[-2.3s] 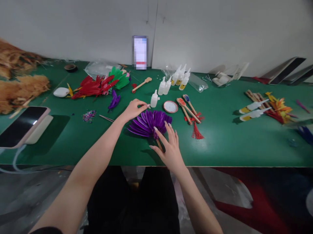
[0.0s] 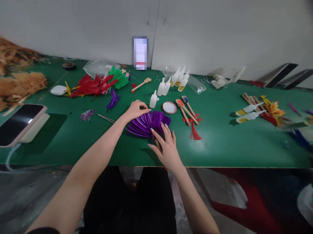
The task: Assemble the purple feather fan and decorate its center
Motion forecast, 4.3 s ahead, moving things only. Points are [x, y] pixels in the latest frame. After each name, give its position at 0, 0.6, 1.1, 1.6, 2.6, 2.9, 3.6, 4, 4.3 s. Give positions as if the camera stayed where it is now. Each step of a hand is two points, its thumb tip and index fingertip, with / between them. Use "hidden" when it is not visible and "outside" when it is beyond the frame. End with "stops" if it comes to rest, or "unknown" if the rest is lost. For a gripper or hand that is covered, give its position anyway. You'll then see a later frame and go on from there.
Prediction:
purple feather fan with wooden handle: hidden [151, 128] [145, 128] [138, 124] stops
single purple feather: hidden hidden hidden [104, 100] [130, 97] [130, 97] [118, 91] [125, 96] [136, 102]
left hand: [151, 110]/[148, 112] [118, 97]/[115, 96] [112, 105]/[110, 103] [104, 95]/[103, 94] [130, 92]/[129, 93] [131, 92]/[130, 93] [119, 87]/[117, 91] [127, 92]/[125, 94] [141, 104]/[137, 104]

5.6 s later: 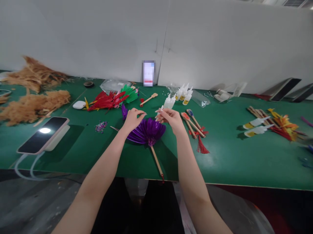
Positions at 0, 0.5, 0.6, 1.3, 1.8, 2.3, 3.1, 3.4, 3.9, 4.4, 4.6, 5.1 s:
left hand: [145, 115]/[147, 115] [151, 117]/[148, 117] [153, 119]/[148, 119] [152, 119]/[147, 121] [151, 120]/[147, 120] [144, 114]/[144, 116] [128, 109]/[128, 110] [122, 111]/[119, 110] [126, 120]/[124, 122] [125, 117]/[120, 117] [124, 123]/[121, 124] [128, 114]/[126, 119]
right hand: [160, 111]/[157, 112] [160, 112]/[159, 110] [163, 117]/[162, 114] [162, 139]/[156, 130] [153, 147]/[152, 142] [150, 147]/[152, 144] [149, 143]/[150, 140] [150, 144]/[150, 140] [156, 140]/[156, 135] [146, 115]/[148, 110] [145, 115]/[145, 116] [149, 114]/[147, 118]

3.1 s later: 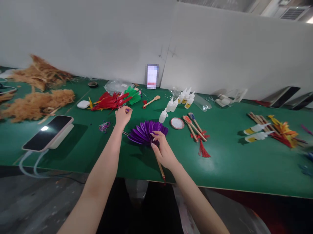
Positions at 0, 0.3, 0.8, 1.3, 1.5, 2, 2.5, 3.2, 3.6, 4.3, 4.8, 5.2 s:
single purple feather: [128, 113] [128, 113] [125, 114] [126, 114] [127, 114] [133, 110] [142, 105] [146, 106] [146, 106] stops
left hand: [131, 110]/[132, 111] [125, 112]/[123, 111] [129, 121]/[127, 122] [129, 117]/[123, 118] [127, 124]/[124, 125] [132, 115]/[130, 120] [144, 111]/[146, 112] [150, 112]/[151, 111] [149, 112]/[150, 111] stops
right hand: [153, 145]/[153, 142] [153, 145]/[153, 141] [159, 142]/[160, 137] [151, 117]/[153, 112] [149, 117]/[149, 118] [154, 116]/[151, 119] [156, 115]/[151, 121] [160, 113]/[156, 117] [159, 114]/[157, 117] [161, 111]/[158, 116] [159, 114]/[154, 112] [156, 117]/[153, 111]

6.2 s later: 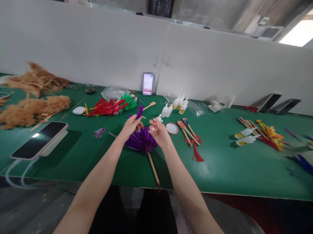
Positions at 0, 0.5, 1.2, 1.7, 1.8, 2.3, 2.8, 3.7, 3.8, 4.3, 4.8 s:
purple feather fan with wooden handle: [145, 144] [145, 144] [145, 144] [145, 144] [145, 144] [145, 142] [145, 149] [133, 152] [134, 152] [137, 151] [139, 150]
single purple feather: [139, 113] [138, 111] [123, 104] [121, 103] [121, 103] [160, 182] [146, 197] [144, 206] [144, 206] [148, 203] [152, 201]
left hand: [143, 118]/[144, 118] [141, 117]/[142, 117] [130, 108]/[131, 108] [128, 107]/[129, 106] [127, 108]/[128, 106] [152, 178]/[158, 171] [137, 194]/[142, 183] [137, 198]/[138, 177] [137, 199]/[138, 177] [138, 199]/[139, 175] [144, 198]/[144, 176]
right hand: [155, 121]/[155, 121] [155, 123]/[158, 123] [160, 121]/[158, 113] [170, 117]/[171, 108] [172, 117]/[173, 108] [175, 116]/[177, 107] [178, 117]/[180, 108] [177, 119]/[179, 109] [176, 119]/[178, 109] [142, 126]/[138, 120] [90, 130]/[90, 123]

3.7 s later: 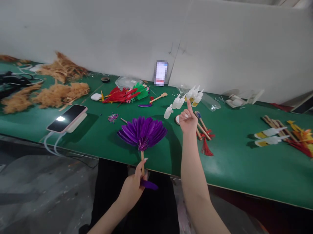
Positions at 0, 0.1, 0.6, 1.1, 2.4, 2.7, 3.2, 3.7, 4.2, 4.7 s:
purple feather fan with wooden handle: [142, 138] [142, 138] [145, 137] [147, 137] [151, 139] stops
single purple feather: [149, 185] [149, 185] [152, 182] [156, 181] [156, 179] [119, 153] [136, 148] [134, 125] [140, 127] [141, 127]
left hand: [143, 177]/[145, 160] [142, 178]/[144, 159] [144, 178]/[145, 158] [149, 177]/[151, 159] [150, 178]/[150, 158] [132, 149]/[141, 146] [140, 144]/[143, 138] [137, 124]/[133, 130] [142, 126]/[138, 129] [144, 126]/[140, 130]
right hand: [188, 109]/[192, 99] [187, 109]/[191, 99] [152, 110]/[149, 105] [105, 113]/[105, 107] [146, 112]/[146, 109] [157, 136]/[155, 138] [143, 163]/[149, 167] [164, 152]/[160, 151] [152, 156]/[157, 137] [147, 154]/[153, 136]

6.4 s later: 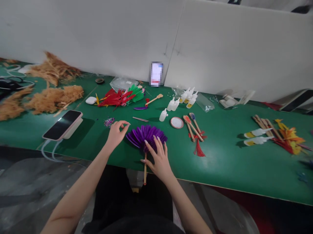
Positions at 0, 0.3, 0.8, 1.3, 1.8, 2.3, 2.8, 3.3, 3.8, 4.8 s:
left hand: [128, 125]/[128, 125] [122, 130]/[123, 130] [126, 137]/[125, 135] [139, 129]/[135, 129] [138, 126]/[135, 127] [139, 128]/[135, 128] [138, 129]/[134, 129] [135, 124]/[131, 124] [139, 129]/[136, 134] [136, 131]/[126, 138]
right hand: [144, 159]/[146, 142] [149, 154]/[156, 138] [151, 155]/[154, 148] [149, 152]/[151, 149] [151, 151]/[152, 147] [152, 151]/[153, 147] [153, 151]/[153, 147] [148, 145]/[152, 137] [145, 140]/[145, 142] [140, 162]/[145, 139]

